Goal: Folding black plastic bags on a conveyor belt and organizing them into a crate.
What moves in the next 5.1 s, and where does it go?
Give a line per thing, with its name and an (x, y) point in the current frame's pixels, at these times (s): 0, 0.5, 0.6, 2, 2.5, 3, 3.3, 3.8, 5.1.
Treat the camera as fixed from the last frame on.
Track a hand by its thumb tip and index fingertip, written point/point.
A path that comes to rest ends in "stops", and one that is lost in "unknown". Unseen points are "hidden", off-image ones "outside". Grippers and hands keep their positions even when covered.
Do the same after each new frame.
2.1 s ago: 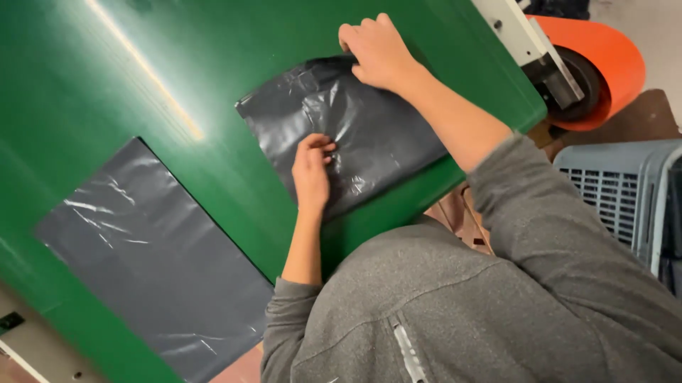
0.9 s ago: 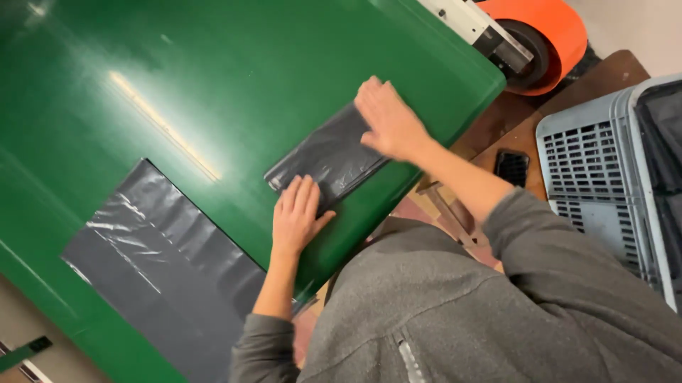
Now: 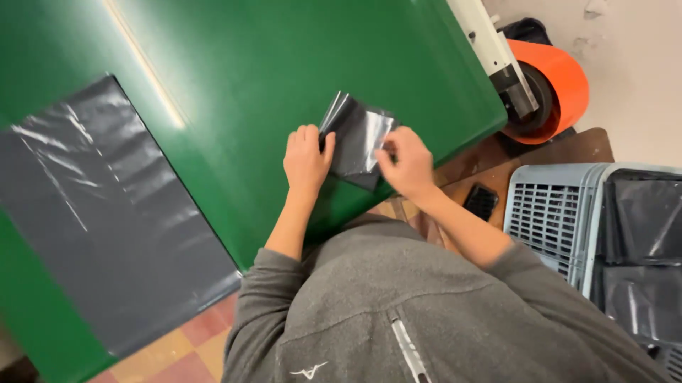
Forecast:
black plastic bag: (359, 140) (365, 123) (364, 128) (363, 138) (363, 138) (363, 138) (363, 138) (363, 138) (350, 137)
black plastic bag: (112, 213) (112, 213) (112, 213) (104, 200) (117, 195) (118, 241) (112, 244) (187, 218) (353, 135)
left hand: (331, 134)/(315, 140) (222, 259)/(222, 266) (177, 321)/(183, 325) (19, 223)/outside (51, 212)/(26, 203) outside/(45, 243) (91, 307)/(72, 303) (119, 221)/(143, 238) (336, 125)/(318, 121)
right hand: (374, 153)/(379, 143) (317, 175)/(306, 136) (307, 190)/(301, 151) (128, 139)/(133, 139) (124, 121)/(113, 110) (162, 245)/(145, 246) (155, 267)/(129, 260) (193, 270)/(185, 268) (373, 135)/(400, 119)

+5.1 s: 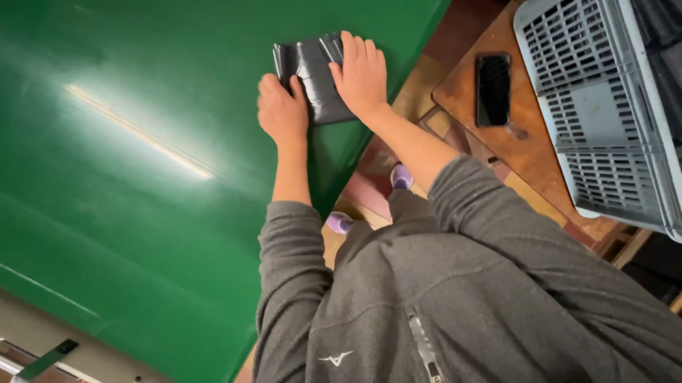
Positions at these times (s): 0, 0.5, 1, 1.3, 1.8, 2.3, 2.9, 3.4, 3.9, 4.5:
black plastic bag: (318, 83) (360, 87) outside outside hidden hidden hidden hidden hidden hidden
black plastic bag: (317, 79) (374, 86) outside outside outside hidden hidden hidden hidden hidden
black plastic bag: hidden hidden hidden hidden hidden outside (159, 290) (134, 317) (163, 232) (155, 262)
left hand: (295, 78)/(276, 85) (352, 84)/(343, 69) (547, 134)/(567, 96) (527, 139)/(546, 106) (403, 160)/(400, 139) (302, 243)/(274, 231) (260, 341)/(221, 339) (198, 376)/(189, 371) (76, 258)/(65, 258) (90, 309)/(125, 263)
right hand: (331, 66)/(345, 33) (379, 75)/outside outside outside (680, 182)/outside unknown

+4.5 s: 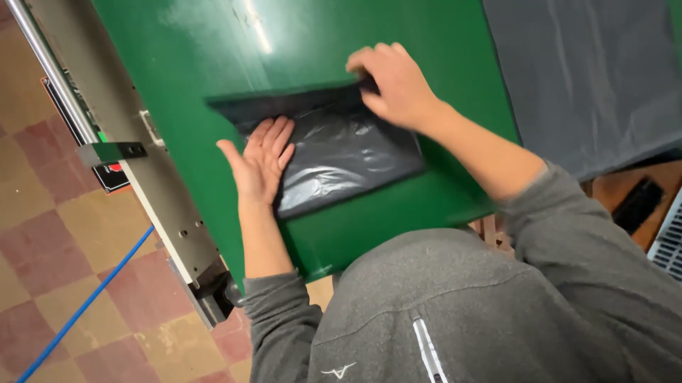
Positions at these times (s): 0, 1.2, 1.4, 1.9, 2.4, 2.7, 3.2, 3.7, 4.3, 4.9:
black plastic bag: (332, 149) (376, 164) (382, 155) (367, 161) stops
black plastic bag: (586, 74) (586, 74) (586, 74) (586, 74) (521, 92) (516, 87) (484, 83) (495, 85) (509, 99) (530, 107)
left hand: (219, 139)/(268, 119) (339, 159)/(341, 168) (356, 154)/(338, 159) (533, 218)/(564, 196) (600, 216)/(641, 210) (566, 94)/(556, 101) (515, 20)/(500, 13) (521, 50)/(532, 52) (546, 162)/(545, 136) (569, 82)/(546, 122)
right hand: (365, 95)/(359, 76) (403, 177)/(393, 172) (413, 165)/(403, 167) (570, 182)/(534, 172) (618, 214)/(634, 190) outside outside (630, 5)/outside (640, 137)/(646, 121) (579, 168)/(570, 157)

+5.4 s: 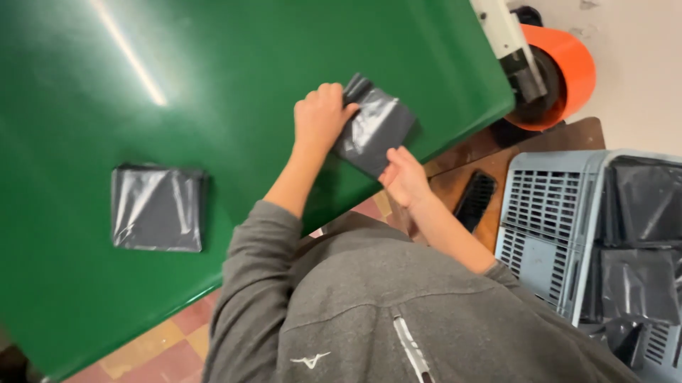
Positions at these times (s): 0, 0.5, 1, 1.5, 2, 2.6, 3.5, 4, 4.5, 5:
black plastic bag: (159, 209) (159, 209) (175, 212) (242, 250) (619, 371) (590, 359) hidden hidden hidden hidden
black plastic bag: (373, 128) (170, 224) (128, 228) (262, 285) outside outside outside hidden hidden hidden
black plastic bag: hidden hidden hidden hidden hidden hidden hidden (266, 59) (327, 124) (303, 126)
left hand: (356, 108)/(337, 99) (155, 212)/(139, 208) (141, 195)/(111, 195) (238, 246)/(229, 233) outside (570, 359)/(622, 368) (508, 314)/(536, 297) (324, 262)/(315, 235) (341, 212)/(344, 198) (310, 196)/(311, 185)
right hand: (391, 150)/(388, 147) (249, 204)/(250, 176) (183, 219)/(188, 192) (251, 270)/(276, 215) outside (612, 379)/outside (554, 333)/(569, 331) (401, 206)/(391, 196) (425, 188)/(411, 174) (446, 155)/(446, 135)

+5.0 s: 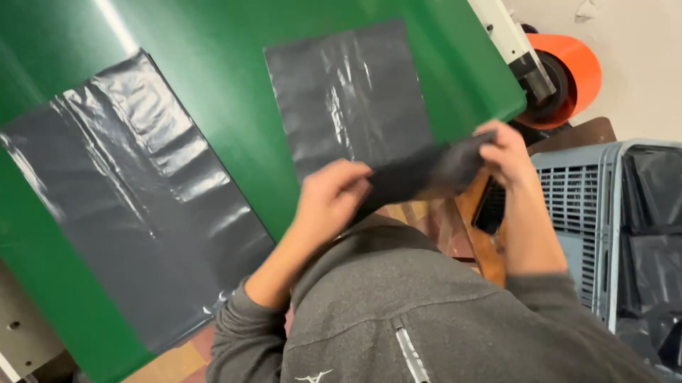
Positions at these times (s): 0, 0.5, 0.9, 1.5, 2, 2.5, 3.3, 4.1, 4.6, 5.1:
black plastic bag: (357, 117) (353, 98) (349, 94) (359, 120) (366, 130) stops
black plastic bag: (133, 207) (133, 207) (133, 207) (133, 207) (133, 207) (133, 207) (133, 207) (133, 207) (187, 257) (158, 188)
left hand: (363, 181)/(364, 171) (277, 62)/(269, 68) (290, 54)/(274, 45) (261, 121)/(289, 117) (359, 135)/(350, 101) (329, 188)/(325, 185) (340, 123)/(327, 128) (187, 351)/(191, 350) (177, 377)/(172, 375) (29, 268)/(33, 255)
right hand: (478, 149)/(477, 130) (393, 28)/(399, 10) (375, 45)/(380, 23) (415, 142)/(411, 136) (344, 140)/(349, 100) (355, 192)/(346, 164) (397, 133)/(396, 126) (326, 273)/(326, 265) (302, 286)/(299, 275) (210, 126)/(192, 142)

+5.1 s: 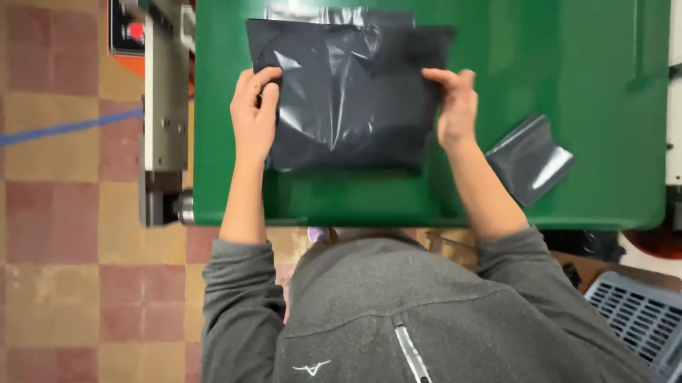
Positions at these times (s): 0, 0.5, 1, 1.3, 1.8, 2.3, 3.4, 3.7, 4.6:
black plastic bag: (531, 161) (531, 161) (531, 161) (531, 161) (531, 161) (531, 161) (527, 155) (523, 155) outside
black plastic bag: (346, 94) (341, 93) (335, 117) (329, 116) (352, 132) (376, 135) (519, 151) (507, 149) outside
left hand: (273, 88)/(278, 79) (294, 55)/(284, 34) (234, 55)/(295, 69) (257, 89)/(259, 83) (305, 182)/(301, 176) (356, 112)/(338, 114) (533, 136)/(523, 128) (529, 144)/(520, 124) (673, 306)/outside
right hand: (468, 74)/(435, 77) (386, 26)/outside (394, 84)/(394, 75) (385, 147)/(383, 138) (333, 181)/(324, 162) (397, 157)/(390, 151) (563, 169)/(587, 169) (560, 172)/(585, 172) outside

